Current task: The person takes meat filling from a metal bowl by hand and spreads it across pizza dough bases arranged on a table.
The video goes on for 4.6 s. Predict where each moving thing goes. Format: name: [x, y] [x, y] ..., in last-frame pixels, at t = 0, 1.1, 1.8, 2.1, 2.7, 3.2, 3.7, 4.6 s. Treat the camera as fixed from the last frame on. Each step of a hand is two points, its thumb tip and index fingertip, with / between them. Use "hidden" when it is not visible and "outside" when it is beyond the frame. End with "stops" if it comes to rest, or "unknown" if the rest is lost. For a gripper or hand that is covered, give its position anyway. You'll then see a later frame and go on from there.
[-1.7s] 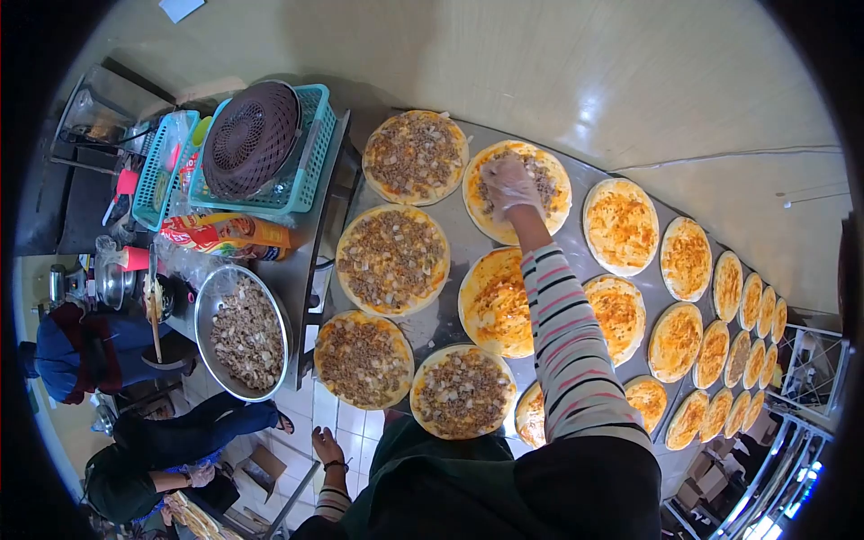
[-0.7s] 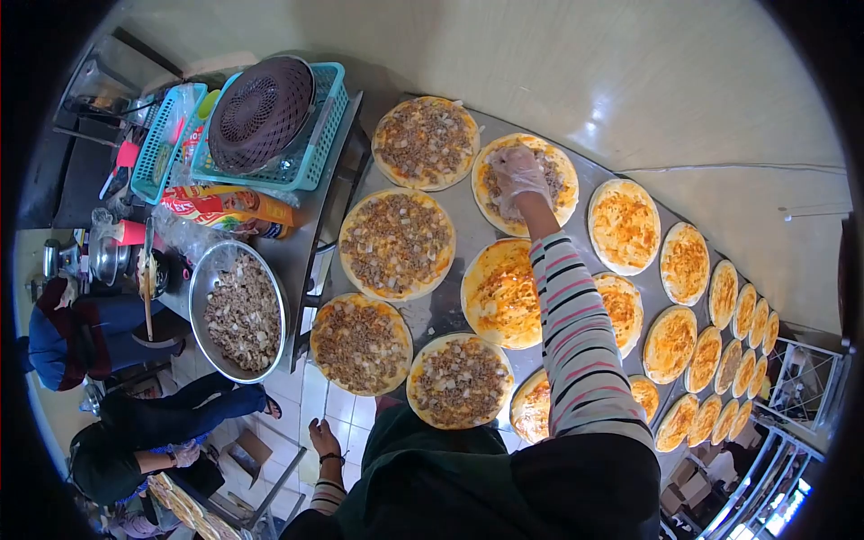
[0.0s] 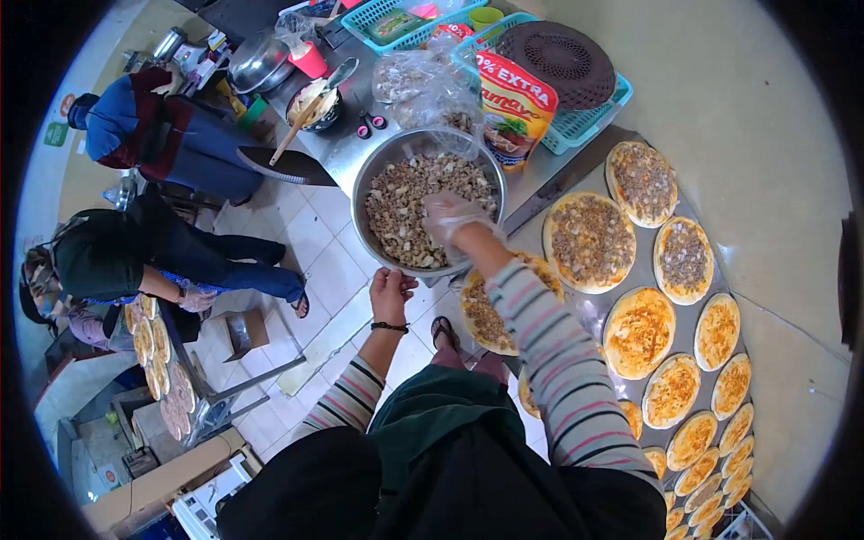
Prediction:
left hand: [396, 269]/[398, 273] [408, 373]/[407, 371] [437, 385]/[436, 381] [438, 385]/[436, 381] [440, 381]/[439, 377] [446, 384]/[443, 378] [449, 383]/[446, 377] [438, 385]/[436, 380]
right hand: [428, 221]/[430, 212] [712, 263]/[710, 254] [703, 249]/[703, 248] [696, 236]/[696, 235] [705, 261]/[701, 258] [696, 272]/[693, 270] [701, 243]/[701, 244] [680, 288]/[678, 283]

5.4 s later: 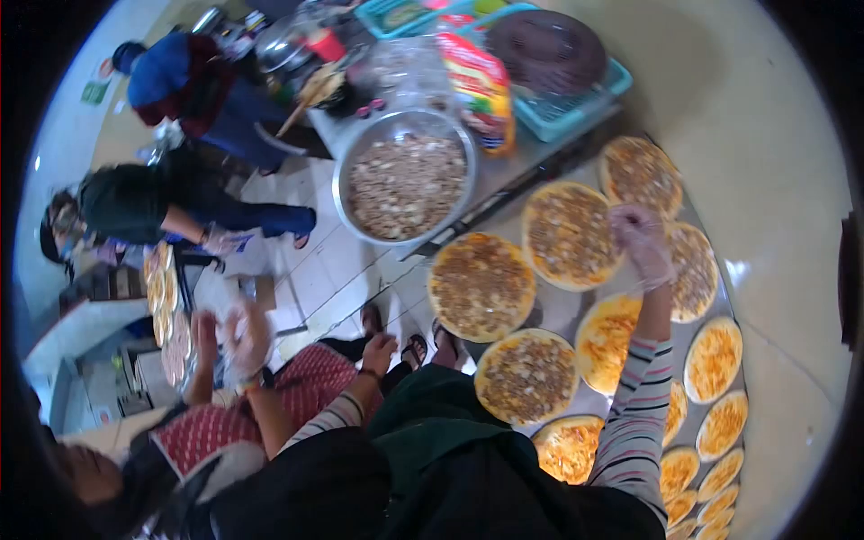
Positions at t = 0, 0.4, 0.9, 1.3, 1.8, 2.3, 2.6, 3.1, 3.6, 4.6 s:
metal bowl of meat filling: [405, 178] [405, 179] [408, 200] [482, 314] [520, 347] [510, 358] [495, 364] [506, 375] [514, 379] [551, 420]
left hand: [395, 343]/[395, 341] [371, 236]/[383, 240] [381, 256]/[391, 246] [427, 381]/[437, 348] [461, 412]/[463, 377] [455, 423]/[455, 388] [437, 428]/[436, 395] [449, 436]/[450, 401] [454, 439]/[455, 409] [481, 468]/[480, 457]
right hand: [613, 217]/[610, 218] [379, 222]/[384, 217] [413, 218]/[410, 215] [724, 281]/[719, 268] [717, 263]/[716, 262] [686, 242]/[686, 239] [720, 281]/[717, 279] [683, 304]/[680, 301] [717, 277]/[716, 279] [705, 270]/[701, 271]

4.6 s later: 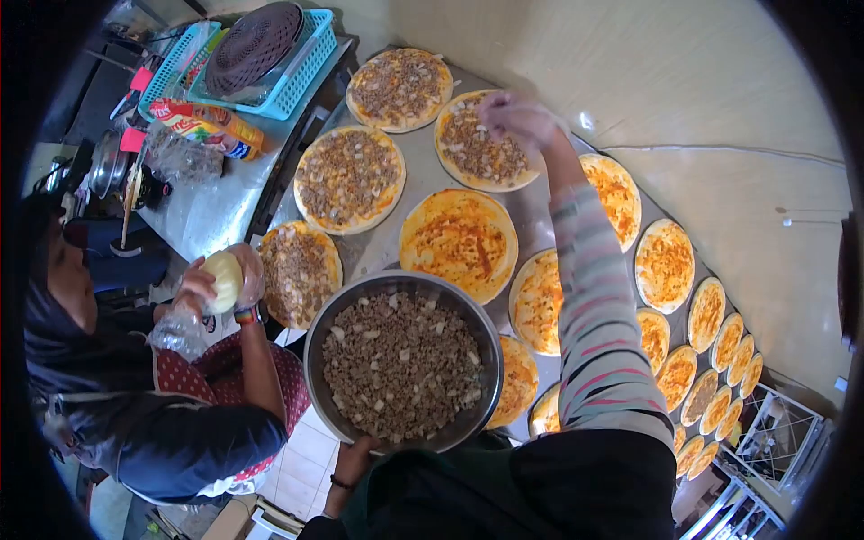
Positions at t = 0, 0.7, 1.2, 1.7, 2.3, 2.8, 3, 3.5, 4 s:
metal bowl of meat filling: [404, 364] [441, 466] [448, 433] [415, 426] [403, 445] stops
left hand: [375, 445]/[373, 434] [420, 512]/[417, 492] [429, 490]/[427, 471] [415, 499]/[412, 483] [403, 512]/[405, 504] [403, 513]/[406, 507] [406, 513]/[408, 506] [409, 512]/[408, 503] [411, 512]/[406, 497]
right hand: [487, 117]/[486, 121] [453, 494]/[448, 482] [445, 460]/[443, 471] [464, 232]/[465, 222] [476, 249]/[471, 244] [464, 232]/[465, 227] [442, 260]/[441, 258] [458, 276]/[454, 271] [424, 265]/[425, 260]

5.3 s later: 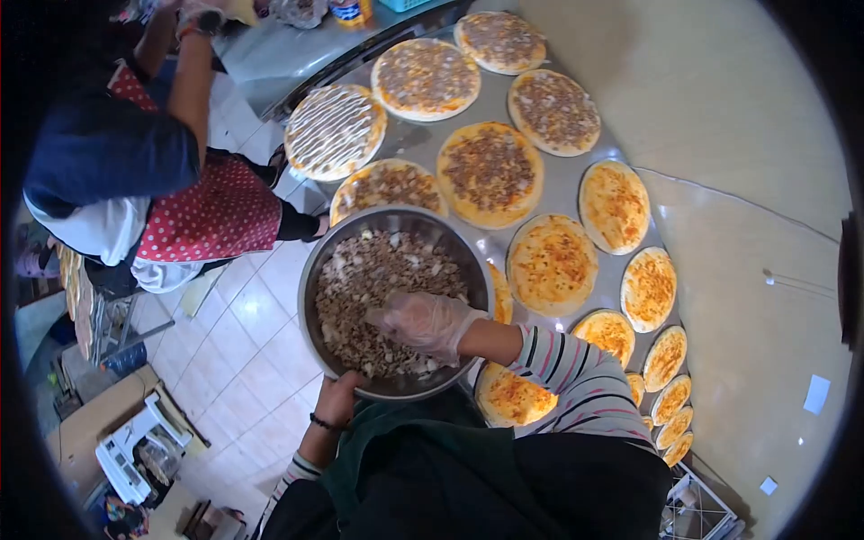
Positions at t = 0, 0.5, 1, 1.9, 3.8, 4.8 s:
metal bowl of meat filling: [396, 302] [387, 307] [374, 316] [379, 323] [360, 311] [348, 303]
left hand: [361, 378]/[367, 368] [354, 386]/[355, 368] [343, 400]/[344, 382] [343, 402]/[344, 388] [335, 397]/[334, 381] [322, 379]/[321, 363]
right hand: [395, 332]/[387, 324] [491, 146]/[485, 140] [505, 141]/[504, 138] [501, 143]/[502, 141] [464, 216]/[463, 214] [476, 191]/[472, 186]

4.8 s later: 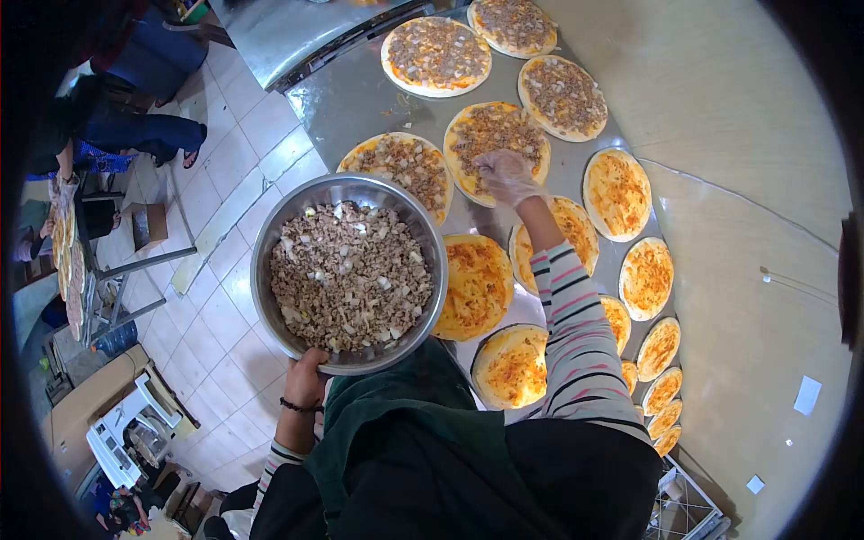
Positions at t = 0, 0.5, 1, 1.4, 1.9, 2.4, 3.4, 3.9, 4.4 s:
left hand: [320, 353]/[319, 336] [314, 361]/[316, 349] [309, 365]/[311, 349] [312, 364]/[315, 356] [317, 362]/[316, 355] [314, 362]/[317, 345] [313, 366]/[314, 347] [321, 374]/[320, 362] [319, 369]/[315, 358]
right hand: [483, 167]/[479, 162] [467, 162]/[468, 162] [543, 155]/[544, 155] [519, 176]/[520, 175] [536, 145]/[540, 147] [519, 177]/[522, 178] [538, 133]/[540, 132] [516, 111]/[521, 112] [486, 109]/[493, 110]

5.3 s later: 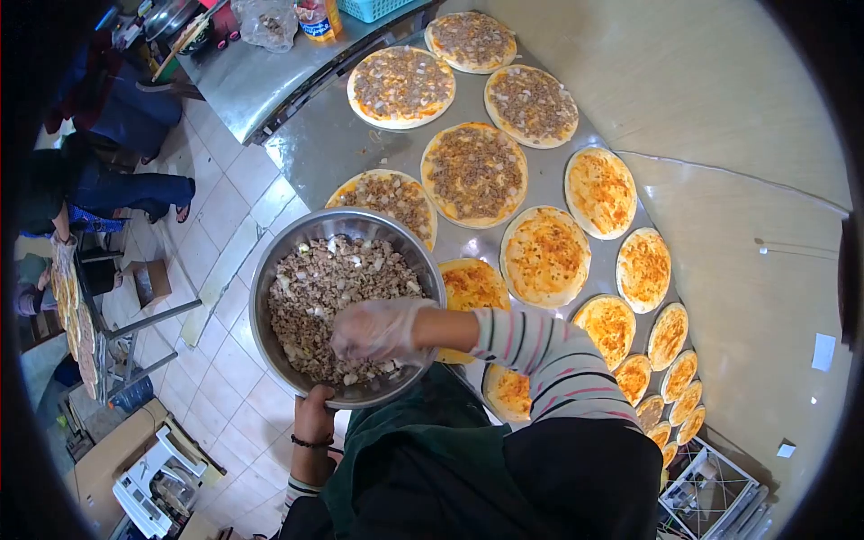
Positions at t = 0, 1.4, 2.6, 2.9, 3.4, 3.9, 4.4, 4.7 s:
metal bowl of meat filling: [347, 308] [343, 315] [367, 398] [389, 407] [426, 425] [344, 417] [299, 387] [289, 371]
left hand: [340, 398]/[331, 391] [326, 400]/[322, 384] [339, 451]/[344, 437] [356, 452]/[360, 440] [388, 470]/[391, 452] [340, 475]/[337, 456] [292, 452]/[296, 431] [278, 437]/[282, 418]
right hand: [350, 351]/[346, 348] [467, 138]/[468, 139] [370, 468]/[366, 450] [370, 465]/[363, 447] [447, 432]/[431, 439] [466, 297]/[464, 289] [457, 314]/[457, 305] [470, 321]/[470, 316]

